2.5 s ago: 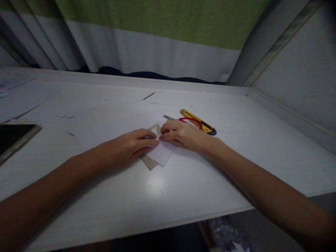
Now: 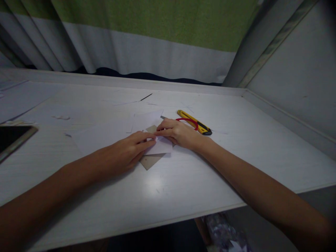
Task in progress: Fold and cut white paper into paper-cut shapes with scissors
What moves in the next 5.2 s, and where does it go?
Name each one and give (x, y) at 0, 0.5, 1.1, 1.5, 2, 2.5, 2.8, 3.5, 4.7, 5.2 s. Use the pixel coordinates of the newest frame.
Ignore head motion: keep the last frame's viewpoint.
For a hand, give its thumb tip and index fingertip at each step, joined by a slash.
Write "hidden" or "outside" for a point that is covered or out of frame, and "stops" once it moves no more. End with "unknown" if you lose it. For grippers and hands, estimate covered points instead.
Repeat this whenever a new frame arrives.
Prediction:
left hand: (146, 149)/(158, 144) (145, 150)/(157, 144) (144, 151)/(156, 144) (146, 151)/(157, 144) (148, 151)/(160, 146) (145, 155)/(158, 148) (145, 154)/(158, 147) (141, 154)/(156, 143) (161, 165)/(159, 156) (163, 159)/(163, 150)
right hand: (161, 135)/(154, 138) (166, 130)/(157, 132) (170, 138)/(174, 136) (171, 135)/(174, 138) (159, 142)/(159, 140) (159, 145)/(158, 143) (161, 143)/(159, 144) (161, 143)/(159, 145) (161, 142)/(165, 148) (163, 141)/(167, 148)

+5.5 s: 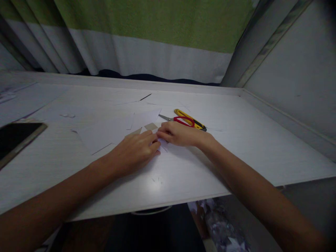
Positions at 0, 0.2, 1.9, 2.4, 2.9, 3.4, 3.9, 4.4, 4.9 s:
small folded white paper: (160, 140) (160, 140) (152, 142) (155, 143) (157, 143) (159, 143) (158, 143) (156, 142) (155, 142)
left hand: (159, 152)/(157, 147) (160, 153)/(159, 145) (137, 145)/(145, 147) (142, 146)/(148, 142) (145, 154)/(158, 139) (149, 154)/(160, 141) (150, 153)/(160, 139) (149, 155)/(160, 141) (148, 155)/(159, 142)
right hand: (158, 136)/(164, 142) (159, 135)/(164, 142) (158, 136)/(164, 142) (160, 136)/(167, 141) (162, 137)/(165, 141) (169, 142)/(163, 138) (171, 151)/(164, 139) (165, 141)/(164, 141) (159, 137)/(157, 137)

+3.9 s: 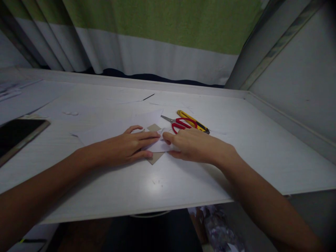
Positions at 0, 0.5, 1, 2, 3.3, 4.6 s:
small folded white paper: (160, 144) (157, 143) (156, 143) stops
left hand: (151, 154)/(162, 140) (150, 156)/(162, 142) (150, 156)/(160, 144) (150, 152)/(160, 142) (144, 150)/(156, 140) (153, 138)/(155, 136)
right hand: (172, 153)/(166, 141) (167, 142)/(166, 142) (161, 139)/(159, 138) (160, 140)/(160, 139) (162, 140)/(160, 144) (162, 141)/(160, 144)

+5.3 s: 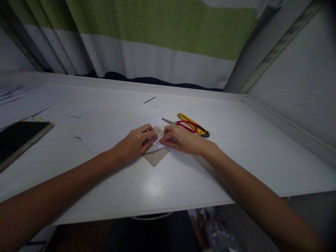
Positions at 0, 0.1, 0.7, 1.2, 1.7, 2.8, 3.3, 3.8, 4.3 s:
small folded white paper: (156, 145) (156, 145) (157, 146) (159, 144) (159, 145) (164, 141) stops
yellow and black utility knife: (194, 125) (194, 125) (194, 125) (194, 125) (194, 125) hidden (193, 124) (194, 120) (200, 96)
left hand: (156, 141)/(158, 142) (156, 143)/(159, 144) (156, 145)/(160, 146) (157, 146)/(160, 146) (156, 147)/(161, 146) stops
right hand: (164, 143)/(162, 147) (164, 144)/(162, 147) (164, 144)/(162, 145) (165, 143)/(164, 144) (165, 143)/(164, 146) (175, 128)/(168, 134) (195, 124)/(195, 126) (201, 128)/(202, 124) (200, 99)/(199, 106)

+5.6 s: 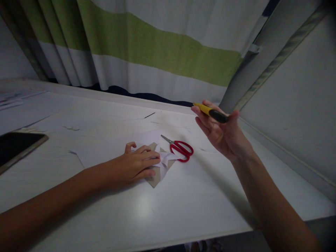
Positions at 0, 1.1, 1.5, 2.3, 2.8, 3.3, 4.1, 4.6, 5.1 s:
yellow and black utility knife: (211, 112) (200, 153) (199, 152) (199, 155) (200, 156) (197, 152) (198, 151) (197, 157) (195, 159)
left hand: (154, 171)/(162, 164) (155, 175)/(163, 162) (155, 170)/(161, 161) (155, 160)/(161, 163) (154, 164)/(161, 162) (152, 171)/(160, 163) (155, 168)/(160, 166) stops
right hand: (225, 108)/(206, 103) (184, 157)/(177, 148) (185, 155)/(178, 148) (184, 158)/(177, 150) (183, 159)/(177, 152) (175, 153)/(172, 150) (171, 153)/(169, 151) (174, 157)/(170, 152) (172, 157)/(168, 154)

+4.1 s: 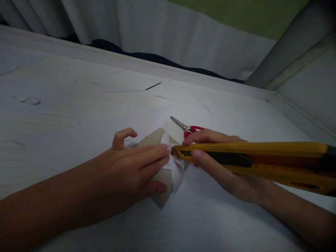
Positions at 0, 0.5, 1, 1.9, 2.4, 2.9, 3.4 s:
yellow and black utility knife: (260, 161) (249, 169) (246, 173) (242, 176) (247, 179) (245, 174) (242, 166)
left hand: (160, 176)/(168, 168) (164, 176)/(167, 168) (162, 176)/(166, 168) (157, 170)/(162, 172) (158, 169)/(165, 166) (156, 168)/(164, 169) (160, 167)/(164, 169)
right hand: (192, 154)/(186, 147) (196, 159)/(187, 149) (192, 160)/(185, 153) (195, 166)/(186, 152) (194, 165)/(187, 155) (196, 169)/(189, 153) (196, 165)/(190, 151)

